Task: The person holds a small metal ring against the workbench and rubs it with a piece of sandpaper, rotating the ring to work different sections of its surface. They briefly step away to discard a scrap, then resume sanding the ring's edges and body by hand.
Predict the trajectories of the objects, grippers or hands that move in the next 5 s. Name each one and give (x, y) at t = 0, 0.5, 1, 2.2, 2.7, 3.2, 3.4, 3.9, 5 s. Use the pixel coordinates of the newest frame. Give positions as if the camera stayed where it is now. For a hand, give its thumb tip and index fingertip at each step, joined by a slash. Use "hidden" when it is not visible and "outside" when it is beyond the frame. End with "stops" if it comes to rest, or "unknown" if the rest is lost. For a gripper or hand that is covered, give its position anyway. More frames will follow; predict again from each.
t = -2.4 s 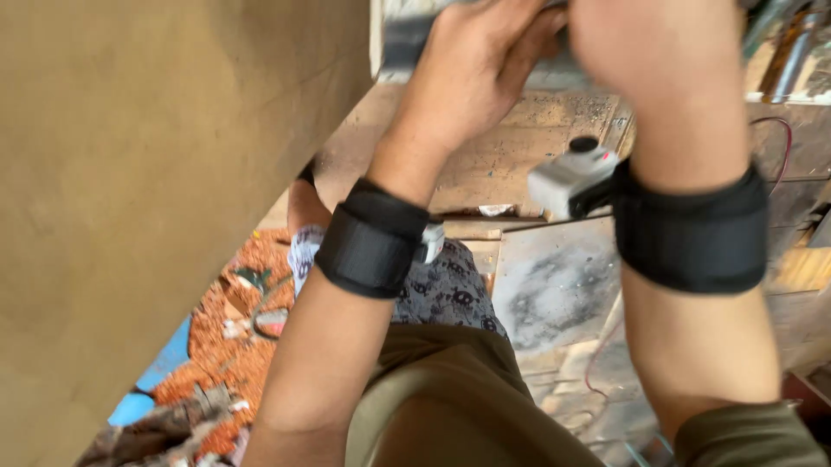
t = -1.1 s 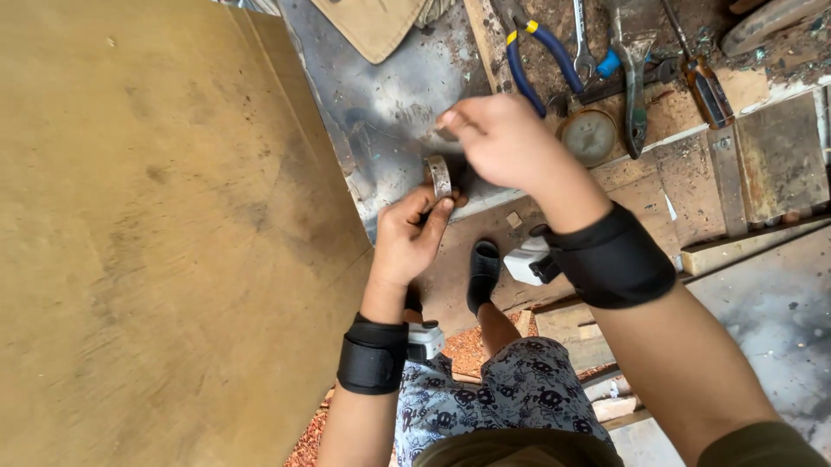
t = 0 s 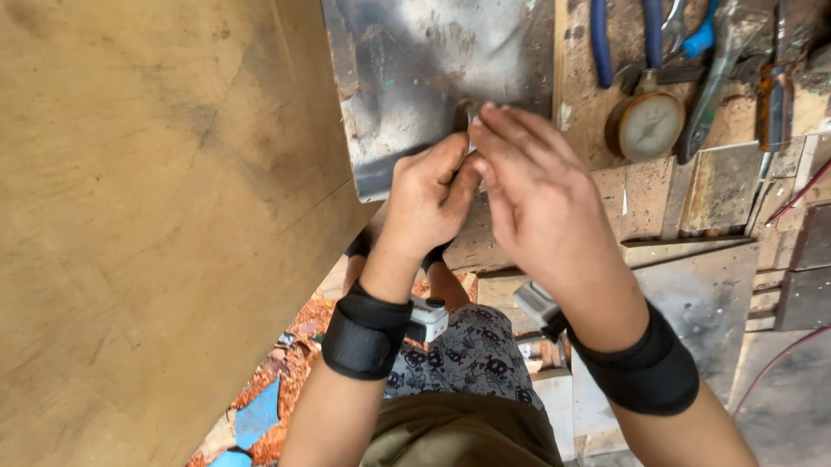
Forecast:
metal ring: (467, 119) (467, 125) (467, 130) (466, 132) (465, 123) (469, 124) (481, 130) (455, 113) hidden
left hand: (482, 156)/(481, 142) (482, 156)/(472, 153) (475, 155)/(472, 144) (472, 153)/(470, 146) (478, 151)/(473, 148) (481, 155)/(485, 146) (486, 154)/(484, 135) (476, 144)/(473, 126) (463, 148)/(460, 141)
right hand: (488, 157)/(480, 118) (462, 101)/(461, 100) (458, 84)/(459, 88) (462, 80)/(471, 87) (480, 85)/(475, 92) unknown

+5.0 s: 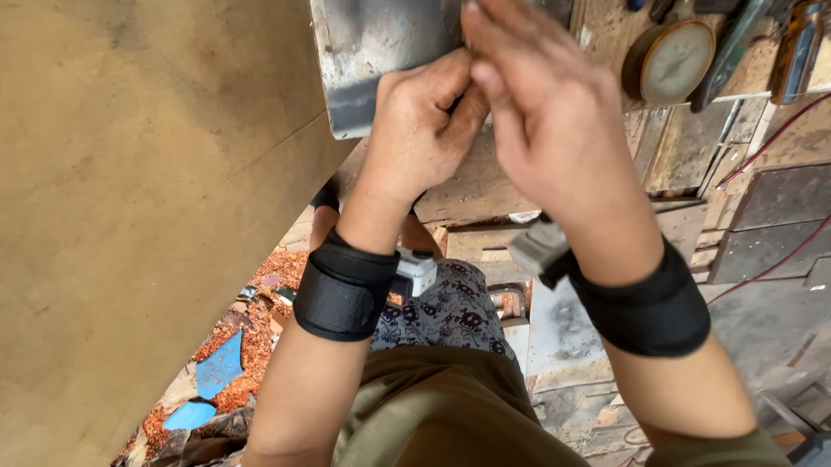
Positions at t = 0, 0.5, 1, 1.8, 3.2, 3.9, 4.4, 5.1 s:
metal ring: hidden hidden (485, 33) (516, 21) outside (543, 31) (507, 57) (488, 73)
torn dark sandpaper piece: hidden hidden hidden hidden outside (573, 29) (568, 55) hidden
left hand: (488, 81)/(486, 71) (497, 74)/(493, 59) (495, 65)/(495, 68) (521, 56)/(522, 58) (554, 30)/(543, 26) (538, 71)/(533, 58) (507, 102)/(515, 87) (494, 115)/(496, 96)
right hand: (491, 58)/(476, 26) (480, 4)/(492, 9) outside (552, 61)/(548, 13) (574, 51)/(579, 2) (584, 57)/outside (557, 122)/(574, 63) (523, 83)/(510, 43)

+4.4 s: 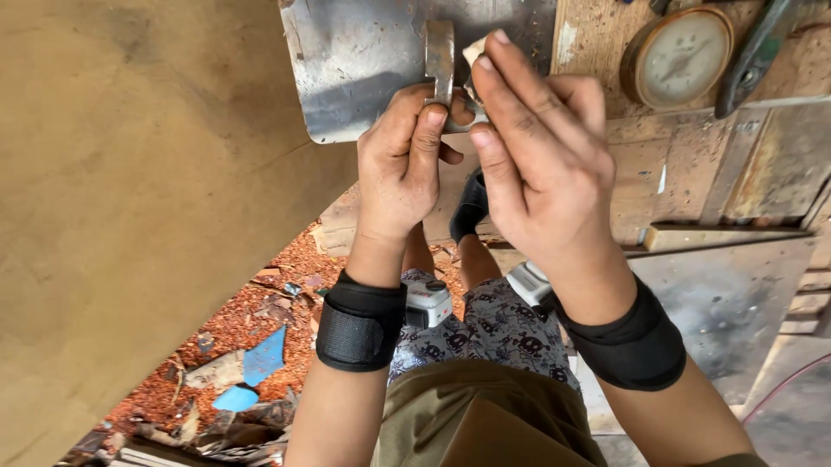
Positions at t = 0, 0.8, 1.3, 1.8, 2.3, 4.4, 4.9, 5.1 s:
metal ring: (440, 62) (432, 79) (428, 83) (422, 88) (408, 71) (399, 77) (416, 78) (420, 70)
left hand: (439, 106)/(456, 93) (440, 120)/(442, 102) (437, 124)/(438, 115) (434, 126)/(436, 118) (428, 119)/(429, 103) (426, 106)/(420, 93) (430, 113)/(429, 104) (430, 112)/(429, 100)
right hand: (473, 126)/(480, 66) (420, 85)/(414, 47) unknown

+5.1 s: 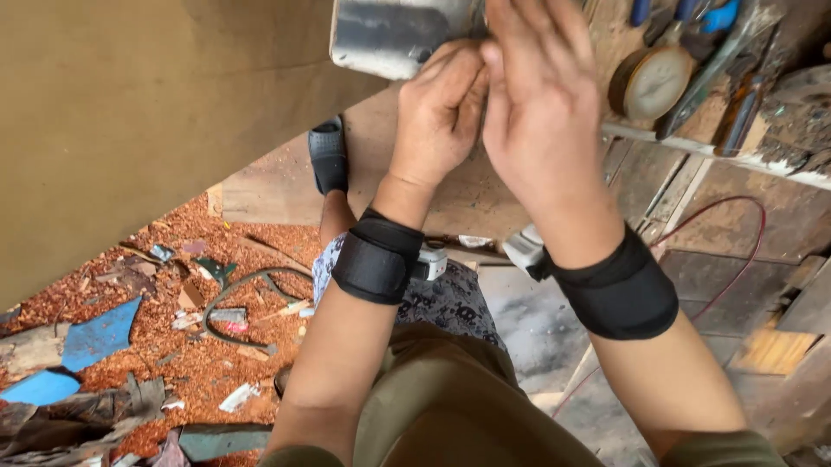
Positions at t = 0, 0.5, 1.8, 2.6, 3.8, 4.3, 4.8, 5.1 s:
metal ring: (496, 28) (520, 7) hidden hidden hidden hidden hidden hidden
left hand: (491, 72)/(492, 61) (515, 65)/(511, 43) unknown

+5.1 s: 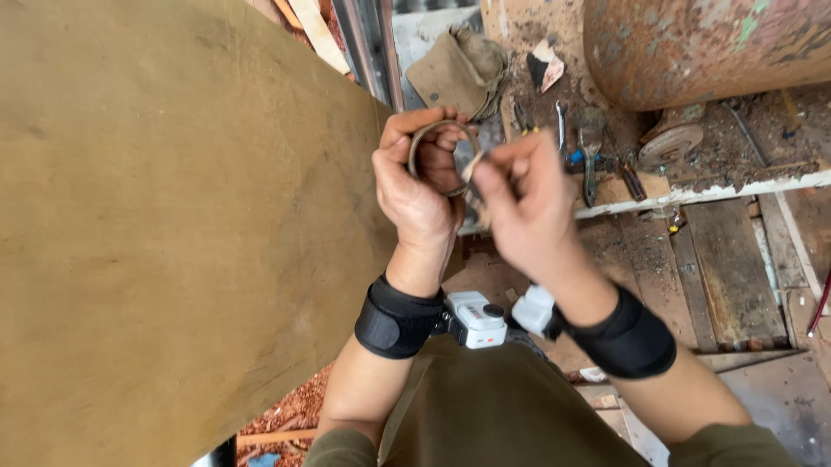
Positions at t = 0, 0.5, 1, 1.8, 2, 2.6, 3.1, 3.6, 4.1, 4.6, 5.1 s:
metal ring: (444, 158) (446, 157) (456, 152) (446, 120) (442, 117) (447, 122) (444, 122) (449, 120) stops
torn dark sandpaper piece: (476, 182) (481, 161) (485, 154) (467, 116) (476, 101) (479, 139) (477, 140) (486, 128) (487, 141) (481, 166) (480, 170)
left hand: (398, 136)/(439, 115) (397, 137)/(435, 116) (411, 124)/(445, 112) (408, 91)/(450, 83) (408, 88)/(442, 79) stops
right hand: (488, 157)/(502, 152) (487, 140)/(503, 136) (479, 137)/(497, 125) (473, 126)/(467, 111) (478, 94)/(484, 80) (476, 105)/(488, 97) (477, 116)/(490, 106) (481, 101)/(498, 93) (484, 118)/(498, 118) (477, 139)/(490, 133) (480, 141)/(492, 145)

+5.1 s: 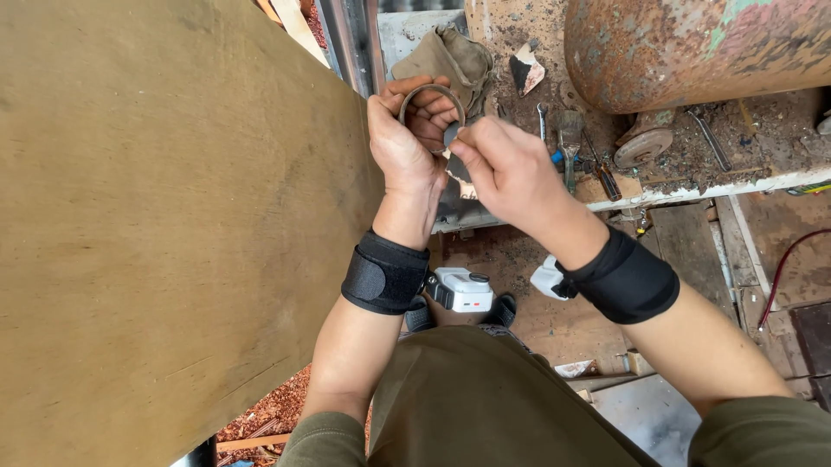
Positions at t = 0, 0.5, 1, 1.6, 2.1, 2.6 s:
metal ring: (431, 118) (436, 122) (439, 127) (441, 140) (445, 148) (463, 140)
torn dark sandpaper piece: (460, 170) (457, 172) (461, 159) (470, 166) (465, 169) (494, 147)
left hand: (389, 93)/(420, 82) (394, 96)/(425, 83) (401, 97)/(434, 89) (409, 105)/(440, 101) (415, 105)/(449, 104) (440, 103)/(476, 96)
right hand: (459, 141)/(470, 146) (460, 133)/(471, 137) (466, 122)/(476, 131) (474, 133)/(485, 137) (471, 138)/(482, 140) (499, 116)/(510, 114)

